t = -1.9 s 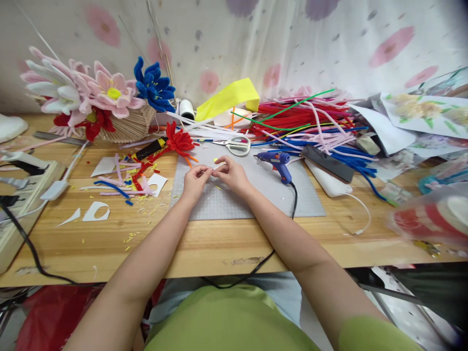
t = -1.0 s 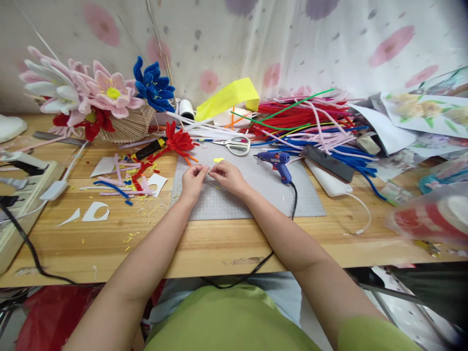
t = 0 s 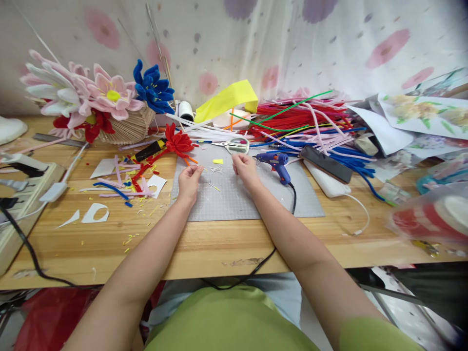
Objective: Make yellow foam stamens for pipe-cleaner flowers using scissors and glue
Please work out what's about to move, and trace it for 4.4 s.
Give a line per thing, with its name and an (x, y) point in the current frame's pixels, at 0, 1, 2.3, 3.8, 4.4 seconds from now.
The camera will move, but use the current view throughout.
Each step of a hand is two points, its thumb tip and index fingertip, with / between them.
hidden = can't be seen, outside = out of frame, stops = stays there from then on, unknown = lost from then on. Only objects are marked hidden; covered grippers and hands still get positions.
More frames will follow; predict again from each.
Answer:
thin white stem with yellow foam tip: (203, 169) (218, 170) (199, 165) (201, 166) (206, 173)
left hand: (204, 166)/(200, 169) (217, 172)/(216, 173) (199, 164)/(198, 164) (203, 165)/(200, 167) (207, 166)/(204, 168)
right hand: (228, 154)/(232, 166) (215, 173)/(218, 173) (224, 158)/(231, 163) (216, 187)/(213, 174) (217, 169)/(223, 156)

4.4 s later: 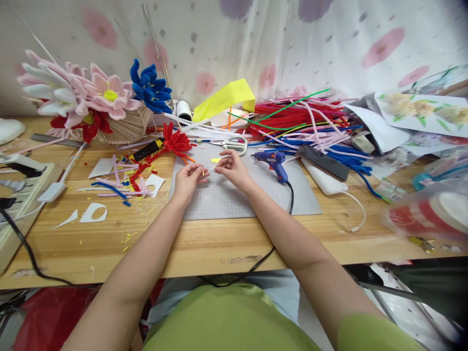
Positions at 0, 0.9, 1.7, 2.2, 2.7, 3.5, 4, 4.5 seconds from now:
white-handled scissors: (226, 143) (226, 143) (226, 143) (226, 143) (226, 143) (226, 145) (234, 144) (220, 164)
thin white stem with yellow foam tip: (204, 172) (209, 171) (210, 170) (211, 173) (210, 172) (197, 165) stops
left hand: (204, 165)/(202, 167) (209, 168)/(206, 169) (204, 167)/(204, 156) (209, 174)/(211, 176) (208, 176)/(209, 176) (202, 166)/(198, 168) stops
right hand: (215, 168)/(221, 155) (213, 174)/(213, 163) (212, 171)/(218, 162) (213, 175)/(215, 164) (214, 171)/(217, 162) (232, 146)/(231, 144) (234, 141)/(240, 134) (216, 176)/(223, 166)

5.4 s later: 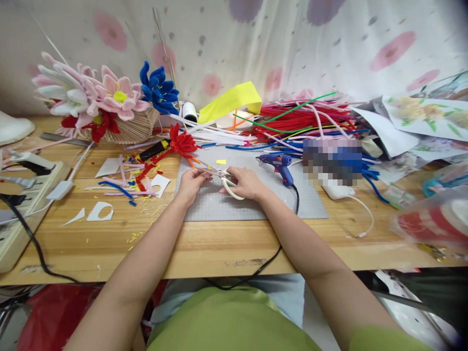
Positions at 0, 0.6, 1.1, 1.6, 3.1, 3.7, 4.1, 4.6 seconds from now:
white-handled scissors: (224, 177) (227, 176) (235, 165) (247, 161) (239, 162) (229, 148) stops
thin white stem with yellow foam tip: (210, 170) (210, 171) (213, 171) (213, 160) (219, 154) hidden hidden hidden
left hand: (214, 173)/(209, 171) (214, 172)/(211, 171) (214, 174)/(211, 173) (217, 160)/(214, 159) (218, 153)/(221, 154) unknown
right hand: (219, 190)/(227, 180) (223, 183)/(231, 180) (230, 171)/(237, 172) (239, 161)/(244, 170) (241, 168)/(246, 168) (234, 148)/(232, 144) (227, 169)/(223, 160) (221, 171)/(215, 162)

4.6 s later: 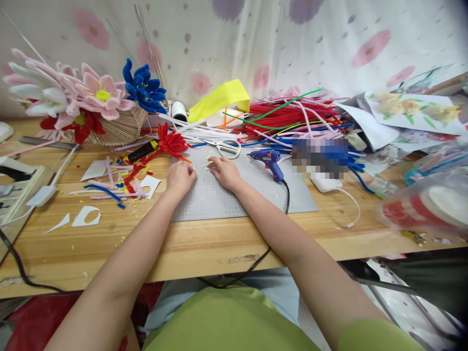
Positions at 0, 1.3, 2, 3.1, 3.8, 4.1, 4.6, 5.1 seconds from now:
short thin white stem: hidden (209, 168) (209, 166) (204, 174) (209, 170) (210, 169) (211, 174) (194, 171)
left hand: (193, 172)/(194, 174) (197, 165)/(194, 154) (205, 164)/(203, 149) (193, 155)/(181, 151) (196, 164)/(192, 160) (199, 166)/(194, 162) (211, 174)/(204, 166) (195, 169)/(189, 158)
right hand: (213, 170)/(206, 161) (225, 159)/(224, 158) (225, 160)/(224, 156) (214, 172)/(208, 163) (222, 167)/(220, 154) (220, 159)/(222, 149) (211, 177)/(218, 161) (224, 168)/(233, 155)

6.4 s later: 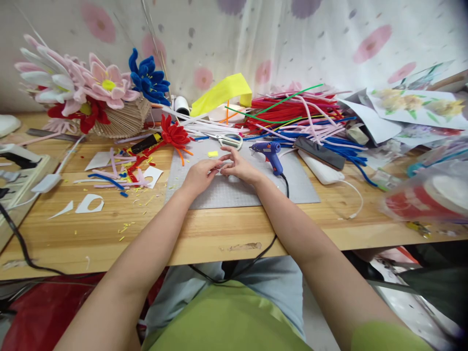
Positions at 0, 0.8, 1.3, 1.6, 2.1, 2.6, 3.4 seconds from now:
blue hot glue gun: (270, 150) (270, 150) (270, 150) (270, 150) (270, 149) (240, 153) (232, 160)
short thin white stem: (220, 169) (220, 168) (211, 166) (206, 165) stops
left hand: (216, 170)/(223, 164) (218, 173)/(222, 159) (209, 166)/(206, 154) (200, 160)/(191, 151) (199, 161)/(190, 153) (202, 165)/(194, 154) (204, 166)/(197, 154)
right hand: (222, 173)/(220, 149) (223, 171)/(222, 148) (227, 165)/(227, 144) (297, 114)/(292, 113) (257, 158)/(262, 155) (230, 160)/(236, 166) (223, 168)/(226, 168)

